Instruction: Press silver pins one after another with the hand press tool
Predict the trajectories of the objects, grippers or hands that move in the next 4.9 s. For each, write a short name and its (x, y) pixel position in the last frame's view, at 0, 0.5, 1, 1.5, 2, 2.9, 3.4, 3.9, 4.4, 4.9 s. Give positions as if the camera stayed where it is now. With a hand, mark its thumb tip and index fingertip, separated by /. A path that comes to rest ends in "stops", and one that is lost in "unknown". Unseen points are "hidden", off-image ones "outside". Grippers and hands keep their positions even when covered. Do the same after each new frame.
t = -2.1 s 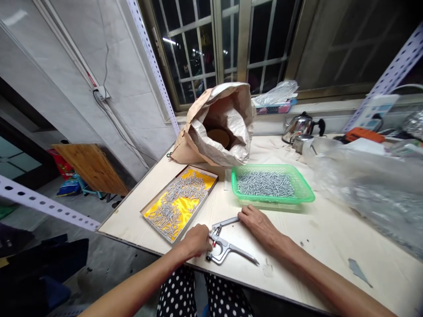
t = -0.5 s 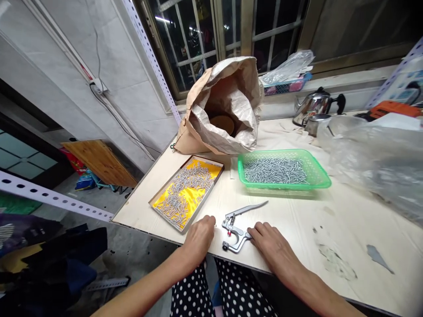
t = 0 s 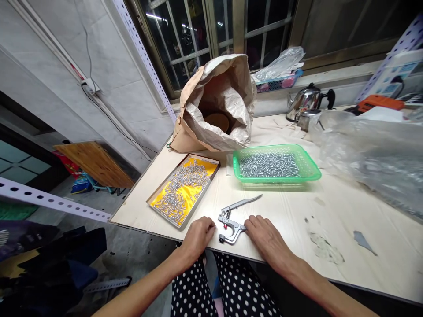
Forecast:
silver pin: (216, 228) (224, 234) (223, 235) (223, 235) (223, 239) (223, 239) hidden hidden hidden hidden
left hand: (212, 228)/(215, 231) (226, 230)/(224, 234) (225, 233)/(222, 238) (221, 235)/(221, 236) (224, 240)/(221, 243) (232, 239)/(221, 242) (244, 241)/(245, 216) (245, 231)/(241, 224) (256, 250)/(257, 229) (268, 275)/(261, 252)
right hand: (253, 228)/(248, 233) (252, 229)/(247, 234) (251, 232)/(245, 233) (251, 233)/(245, 233) (250, 241)/(242, 207) (250, 239)/(245, 207) (251, 237)/(247, 218) (251, 226)/(251, 228) (251, 208)/(251, 209) (222, 236)/(225, 237)

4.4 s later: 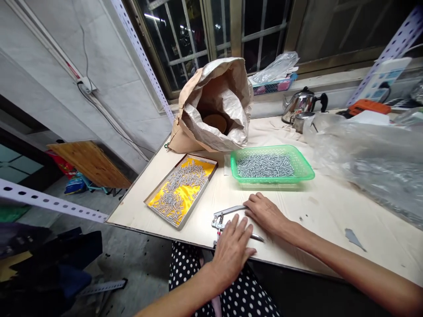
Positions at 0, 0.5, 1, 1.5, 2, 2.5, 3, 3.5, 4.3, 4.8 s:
silver pin: hidden hidden hidden hidden (216, 228) (217, 235) (217, 234) (217, 236) (217, 238) hidden
left hand: (253, 248)/(254, 228) (264, 272)/(257, 250) (203, 227)/(207, 225) (187, 201)/(188, 204) (214, 227)/(214, 231) (222, 235)/(215, 240) (223, 232)/(216, 236) (224, 238)/(216, 239) (222, 238)/(215, 242) (240, 236)/(240, 210)
right hand: (248, 207)/(248, 208) (219, 235)/(222, 236) (217, 202)/(217, 204) (243, 217)/(240, 216) (241, 231)/(242, 235) (241, 230)/(239, 233) (244, 230)/(240, 234) (242, 231)/(238, 233) (239, 231)/(232, 209) (249, 235)/(241, 210)

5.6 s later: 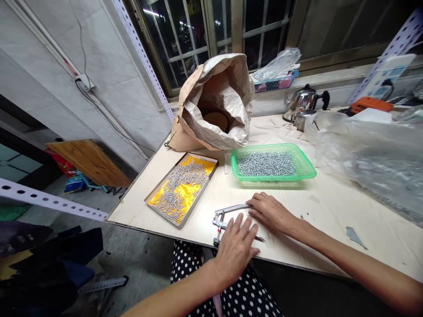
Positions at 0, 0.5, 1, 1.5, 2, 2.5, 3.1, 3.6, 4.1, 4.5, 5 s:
left hand: (256, 247)/(256, 226) (266, 262)/(260, 237) (208, 208)/(212, 208) (191, 196)/(192, 203) (195, 195)/(197, 197) (223, 235)/(216, 237) (222, 237)/(216, 238) (221, 238)/(217, 239) (222, 232)/(217, 235) (242, 236)/(242, 209) (242, 226)/(237, 219)
right hand: (250, 208)/(249, 208) (218, 236)/(219, 236) (241, 170)/(239, 172) (243, 236)/(241, 231) (240, 233)/(241, 231) (243, 228)/(240, 232) (243, 229)/(240, 232) (242, 238)/(236, 201) (243, 230)/(234, 208) (249, 234)/(243, 210) (249, 221)/(248, 222)

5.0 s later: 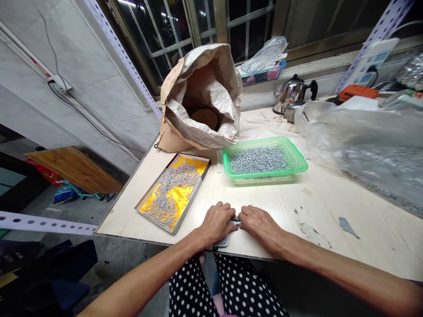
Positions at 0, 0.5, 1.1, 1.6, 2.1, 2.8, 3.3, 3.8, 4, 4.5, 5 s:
silver hand press tool: (230, 225) (219, 230) (217, 226) (225, 228) (225, 227) (235, 226) (224, 223) (223, 224) (223, 225) stops
silver pin: hidden hidden hidden hidden hidden (188, 200) (212, 231) (212, 232) (212, 233) (212, 238) hidden
left hand: (237, 227)/(232, 219) (255, 251)/(254, 234) (255, 265)/(251, 253) (195, 236)/(200, 233) (181, 201)/(183, 203) (185, 204)/(188, 206) (212, 228)/(211, 231) (213, 233)/(210, 237) (213, 234)/(210, 238) (214, 239)/(210, 243) (219, 230)/(215, 227)
right hand: (244, 221)/(243, 222) (240, 201)/(240, 203) (205, 230)/(210, 231) (218, 226)/(214, 228) (209, 230)/(213, 234) (246, 226)/(244, 227) (238, 221)/(235, 226) (236, 223)/(231, 227) (234, 225)/(230, 225) (236, 233)/(225, 200) (235, 229)/(223, 207)

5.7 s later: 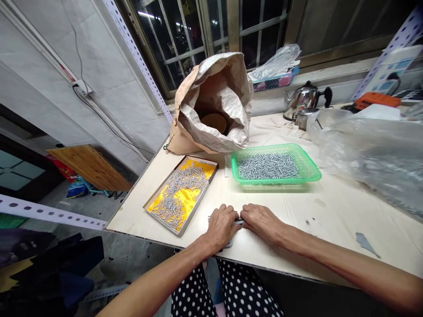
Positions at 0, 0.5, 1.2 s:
silver hand press tool: (234, 225) (224, 227) (227, 228)
left hand: (240, 227)/(236, 223) (249, 245)/(249, 228) (255, 259)/(251, 254)
right hand: (244, 222)/(245, 223) (244, 210)/(243, 207) (213, 239)/(218, 239)

